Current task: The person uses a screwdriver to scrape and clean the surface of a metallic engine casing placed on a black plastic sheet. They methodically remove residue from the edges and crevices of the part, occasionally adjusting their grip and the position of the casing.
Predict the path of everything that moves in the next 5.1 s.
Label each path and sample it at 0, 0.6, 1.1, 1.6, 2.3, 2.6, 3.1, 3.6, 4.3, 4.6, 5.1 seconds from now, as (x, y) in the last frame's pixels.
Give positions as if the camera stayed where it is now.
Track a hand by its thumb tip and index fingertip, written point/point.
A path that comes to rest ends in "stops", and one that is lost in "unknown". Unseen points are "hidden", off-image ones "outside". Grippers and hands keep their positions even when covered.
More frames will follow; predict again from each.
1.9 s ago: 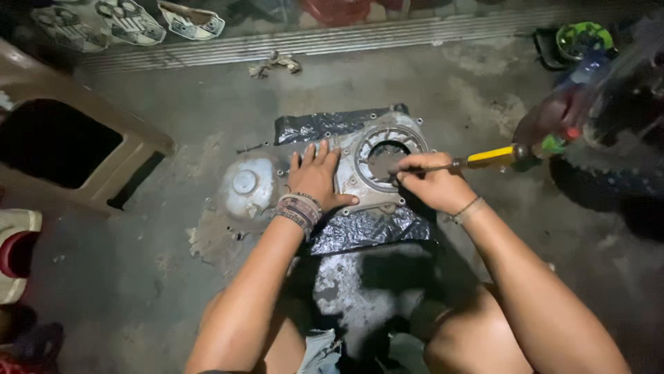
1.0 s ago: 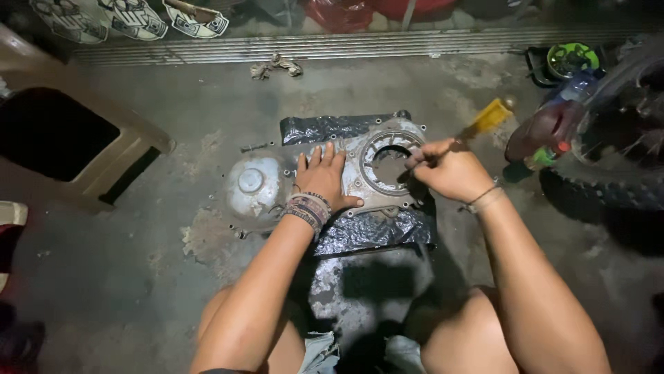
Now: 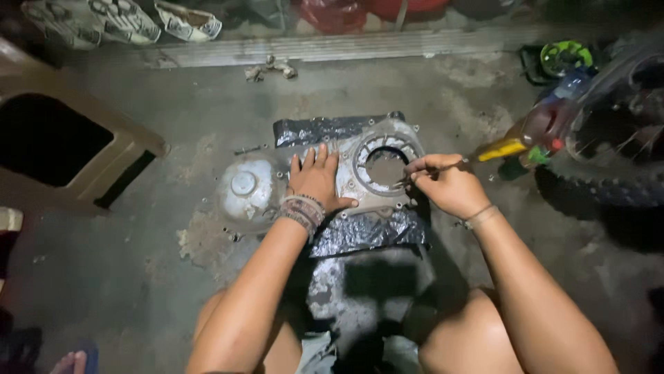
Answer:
yellow-handled screwdriver: (467, 159) (470, 160) (461, 168) (460, 162) (464, 166) (478, 158) (471, 157) (487, 158) (469, 173) (472, 179) (458, 211)
right hand: (415, 176)/(408, 170) (420, 177)/(414, 170) (421, 177)/(417, 173) (418, 176)/(416, 171) (419, 169)/(415, 167) (423, 166)/(422, 161) (423, 168)/(422, 166) (430, 166)/(430, 163) (411, 191)/(407, 183) (413, 190)/(411, 185) (404, 204)/(399, 203)

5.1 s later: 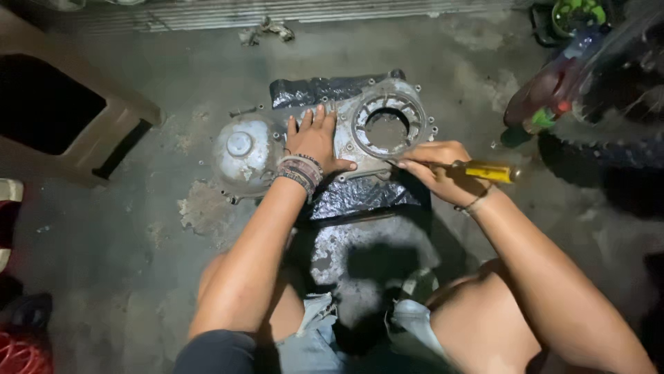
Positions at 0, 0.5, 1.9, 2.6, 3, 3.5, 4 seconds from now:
yellow-handled screwdriver: (456, 167) (456, 135) (485, 117) (474, 152) (508, 112) (499, 117) (486, 118)
right hand: (402, 162)/(396, 161) (408, 152)/(408, 148) (436, 130)/(437, 132) (415, 159)/(411, 161) (444, 127)/(442, 126) (446, 117)/(442, 119) (443, 111)/(439, 112)

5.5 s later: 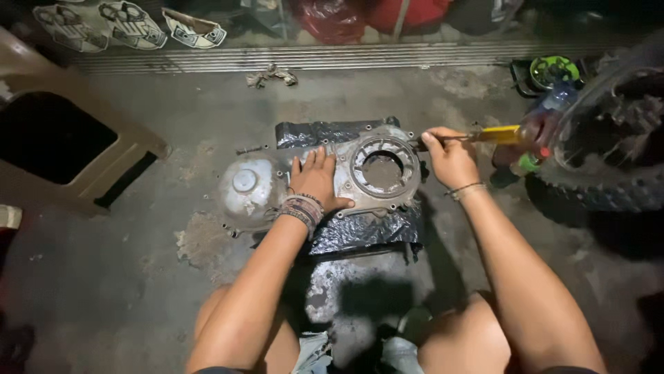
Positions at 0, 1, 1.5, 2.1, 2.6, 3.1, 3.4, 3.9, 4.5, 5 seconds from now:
yellow-handled screwdriver: (473, 137) (434, 94) (418, 83) (397, 106) (396, 126) (479, 85) (420, 95) (467, 131) (482, 134) (437, 227)
left hand: (352, 205)/(332, 158) (354, 205)/(333, 159) (355, 204)/(333, 157) (351, 201)/(333, 155) (353, 204)/(333, 156) (354, 206)/(332, 157) (352, 202)/(332, 155) (317, 159)/(270, 127) (233, 141)/(213, 159) (319, 186)/(313, 158)
right hand: (426, 135)/(425, 135) (398, 115)/(399, 115) (385, 109)/(391, 112) (364, 130)/(364, 133) (358, 156)/(360, 154) (423, 109)/(422, 115) (391, 114)/(392, 117) (419, 125)/(417, 127) (428, 134)/(422, 136) (384, 202)/(376, 199)

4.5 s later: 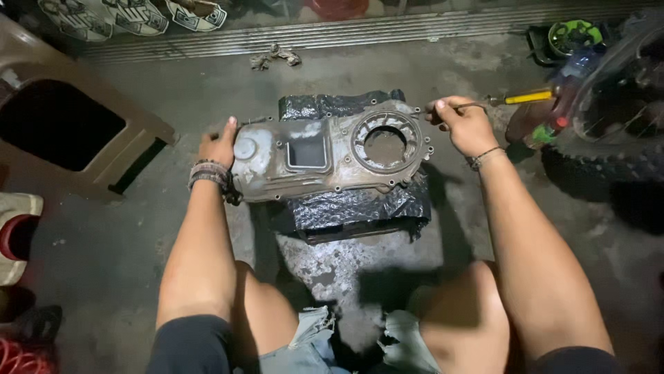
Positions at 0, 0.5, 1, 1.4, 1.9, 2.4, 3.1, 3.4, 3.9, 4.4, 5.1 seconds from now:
yellow-handled screwdriver: (494, 101) (443, 196) (454, 208) (394, 208) (461, 207) (433, 205) (424, 204) (421, 203) (420, 208) (459, 214) (390, 225)
left hand: (236, 118)/(218, 137) (322, 159)/(315, 131) (354, 183)/(352, 182) (360, 190)/(358, 187) (322, 179)/(321, 164) (326, 171)/(326, 164) (321, 169)/(328, 165) (314, 171)/(320, 169) (320, 169)/(322, 160) stops
right hand: (436, 103)/(430, 106) (388, 171)/(379, 169) (416, 204)/(392, 185) (395, 215)/(379, 198) (435, 207)/(409, 194) (409, 210)/(384, 195) (399, 208)/(374, 195) (399, 205)/(374, 195) (395, 209)/(373, 201) (439, 209)/(413, 188) (377, 211)/(354, 195)

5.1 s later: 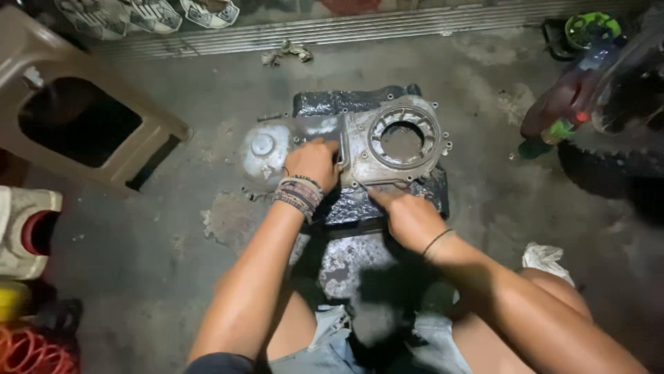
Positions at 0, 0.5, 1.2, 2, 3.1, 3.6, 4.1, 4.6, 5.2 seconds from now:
yellow-handled screwdriver: (405, 223) (386, 242) (354, 257) (368, 257) (376, 253) (377, 254) (375, 252) (369, 248) (366, 253)
left hand: (338, 168)/(335, 156) (335, 167)/(333, 156) (326, 170)/(335, 158) (323, 168)/(337, 158) (328, 166)/(334, 159) stops
right hand: (392, 209)/(368, 193) (366, 219)/(353, 202) (351, 220)/(346, 196) (354, 220)/(350, 198) (362, 215)/(359, 196) (363, 215)/(359, 194) (361, 215)/(357, 196) (358, 220)/(354, 198) (357, 219)/(353, 198)

